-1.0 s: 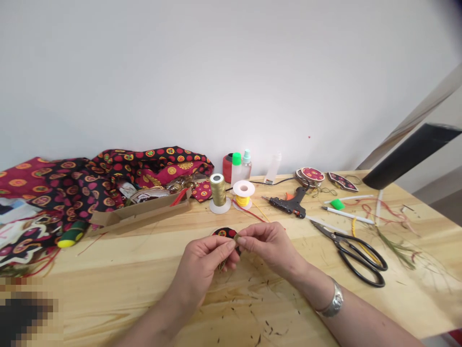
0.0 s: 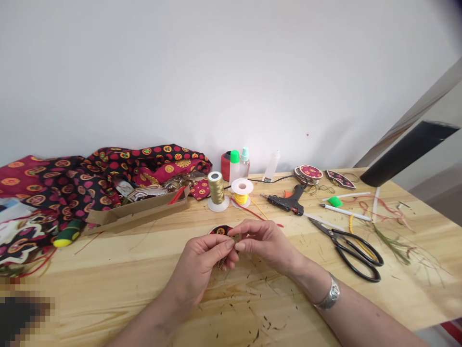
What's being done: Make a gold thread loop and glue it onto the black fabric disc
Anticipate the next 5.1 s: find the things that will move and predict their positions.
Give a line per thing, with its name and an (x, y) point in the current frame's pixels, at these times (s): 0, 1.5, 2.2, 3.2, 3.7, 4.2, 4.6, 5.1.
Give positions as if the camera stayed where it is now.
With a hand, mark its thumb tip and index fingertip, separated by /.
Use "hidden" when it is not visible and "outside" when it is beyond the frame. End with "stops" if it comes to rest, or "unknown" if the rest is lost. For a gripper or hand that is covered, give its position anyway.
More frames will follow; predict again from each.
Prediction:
gold thread bundle: (235, 243) (236, 244) (234, 243) (235, 243) (231, 240) (227, 236) (226, 234) (223, 231)
black hot glue gun: (288, 202) (288, 202) (288, 202) (288, 202) (288, 202) (285, 203) (287, 204) (301, 185)
left hand: (236, 243)/(239, 254) (237, 247)/(240, 253) (234, 249)/(240, 254) (238, 247)/(238, 251) (235, 240)/(233, 249) (230, 236)/(230, 246) (230, 235)/(229, 243) (226, 230)/(225, 239)
right hand: (238, 246)/(230, 236) (236, 238)/(238, 248) (240, 239)/(240, 250) (237, 238)/(238, 244) (252, 218)/(247, 224) (294, 199)/(275, 197) (293, 197)/(278, 199) (291, 202)/(286, 186)

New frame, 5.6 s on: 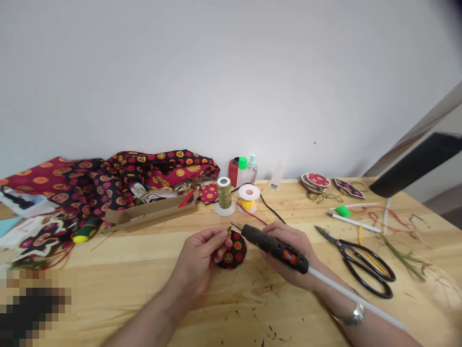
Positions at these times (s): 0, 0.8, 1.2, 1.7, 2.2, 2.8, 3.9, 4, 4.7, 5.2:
black hot glue gun: (275, 249) (272, 252) (272, 251) (272, 251) (272, 249) (273, 251) (273, 249) (271, 251) (275, 245) (285, 234)
right hand: (264, 253)/(263, 250) (262, 258)/(266, 259) (261, 256)/(270, 260) (261, 255)/(271, 262) (261, 255)/(273, 261) (261, 256)/(273, 262) (262, 255)/(274, 262) (261, 256)/(274, 262) (263, 250)/(276, 258) (273, 237)/(281, 241)

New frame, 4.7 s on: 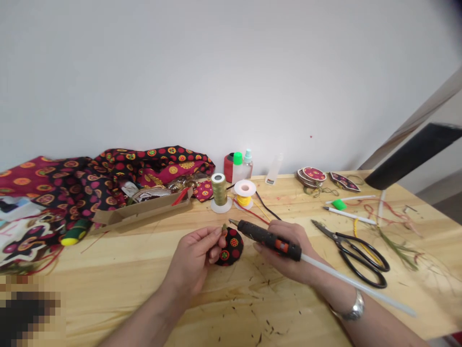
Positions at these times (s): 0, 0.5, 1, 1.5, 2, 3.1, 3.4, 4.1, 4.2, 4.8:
gold thread bundle: (224, 228) (224, 231) (225, 231) (228, 234) (234, 238) stops
black hot glue gun: (271, 240) (280, 229) (287, 218) (291, 213) stops
left hand: (226, 229)/(223, 243) (227, 234)/(221, 242) (227, 233)/(224, 245) (230, 233)/(227, 246) (234, 237)/(233, 250) (236, 240)/(235, 254) (236, 240)/(236, 256) (235, 239)/(236, 254) stops
right hand: (258, 246)/(272, 253) (268, 232)/(277, 236) (295, 210)/(290, 213) (270, 221)/(270, 231) (236, 243)/(234, 232) (238, 243)/(236, 236) (242, 239)/(236, 244) (237, 242)/(235, 238) (237, 241)/(236, 241) (238, 240)/(236, 236)

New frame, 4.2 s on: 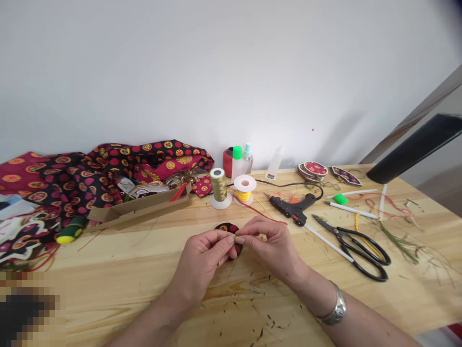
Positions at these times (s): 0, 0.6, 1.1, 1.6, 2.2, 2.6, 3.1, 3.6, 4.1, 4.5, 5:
left hand: (235, 236)/(237, 250) (236, 235)/(236, 248) (239, 238)/(241, 246) (238, 237)/(239, 247) (239, 240)/(242, 252) (240, 242)/(245, 246) (239, 240)/(239, 251) (240, 244)/(243, 253) (240, 240)/(240, 251) (237, 236)/(243, 244) (239, 240)/(244, 248)
right hand: (237, 237)/(236, 237) (238, 237)/(236, 232) (242, 234)/(242, 241) (249, 223)/(239, 230) (241, 234)/(242, 243) (241, 234)/(244, 245) (249, 221)/(240, 231) (241, 236)/(242, 244) (242, 232)/(237, 235) (243, 232)/(244, 239) (242, 230)/(243, 240)

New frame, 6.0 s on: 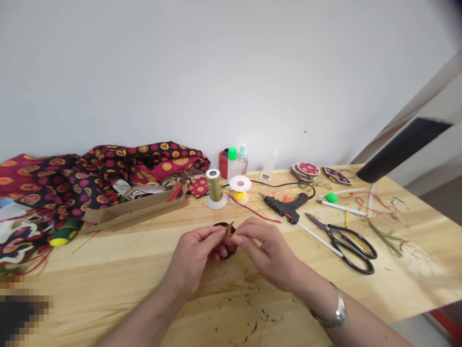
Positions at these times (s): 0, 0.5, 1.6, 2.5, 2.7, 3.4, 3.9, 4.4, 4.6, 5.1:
gold thread bundle: (230, 229) (226, 226) (218, 223) (233, 240) (220, 230) (231, 238) (230, 237) (235, 240) (235, 240) (234, 236)
large black scissors: (339, 238) (337, 236) (253, 236) (252, 247) (253, 246) (257, 236) (266, 227) (274, 219) stops
left hand: (228, 230)/(232, 239) (225, 230)/(227, 233) (209, 221)/(215, 215) (231, 240)/(234, 242) (216, 224)/(218, 229) (232, 239)/(231, 244) (222, 228)/(225, 229) (250, 284)/(266, 291) (238, 253)/(238, 260) (225, 234)/(230, 240)
right hand: (236, 239)/(231, 253) (356, 246)/(342, 238) (254, 242)/(255, 230) (251, 252)/(253, 240) (253, 249)/(255, 237) (255, 241)/(260, 231) (260, 232)/(266, 222) (264, 223)/(272, 212) (265, 223)/(272, 212) (262, 225)/(269, 216)

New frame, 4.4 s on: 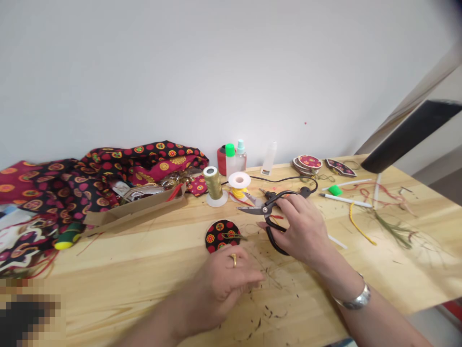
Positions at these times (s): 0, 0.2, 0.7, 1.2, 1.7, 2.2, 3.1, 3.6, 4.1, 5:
gold thread bundle: (235, 237) (235, 237) (235, 233) (246, 241) (245, 247) (234, 234) (214, 214) stops
large black scissors: (274, 216) (276, 215) (275, 217) (280, 229) (272, 239) (271, 234) (319, 223) (366, 227) (362, 222) (348, 220)
left hand: (252, 282)/(268, 288) (239, 251)/(240, 257) (226, 232)/(231, 238) (238, 243)/(239, 253) (245, 250)/(251, 250) (233, 235)/(237, 238) (215, 222)/(214, 213) (215, 223)/(215, 215) (213, 223)/(212, 214) (217, 221)/(213, 211)
right hand: (265, 220)/(273, 208) (266, 219)/(273, 208) (263, 222)/(270, 212) (256, 236)/(262, 230) (247, 248)/(254, 238) (255, 237)/(263, 236) (299, 225)/(308, 219) (364, 225)/(371, 235) (362, 222)/(363, 223) (337, 211)/(337, 212)

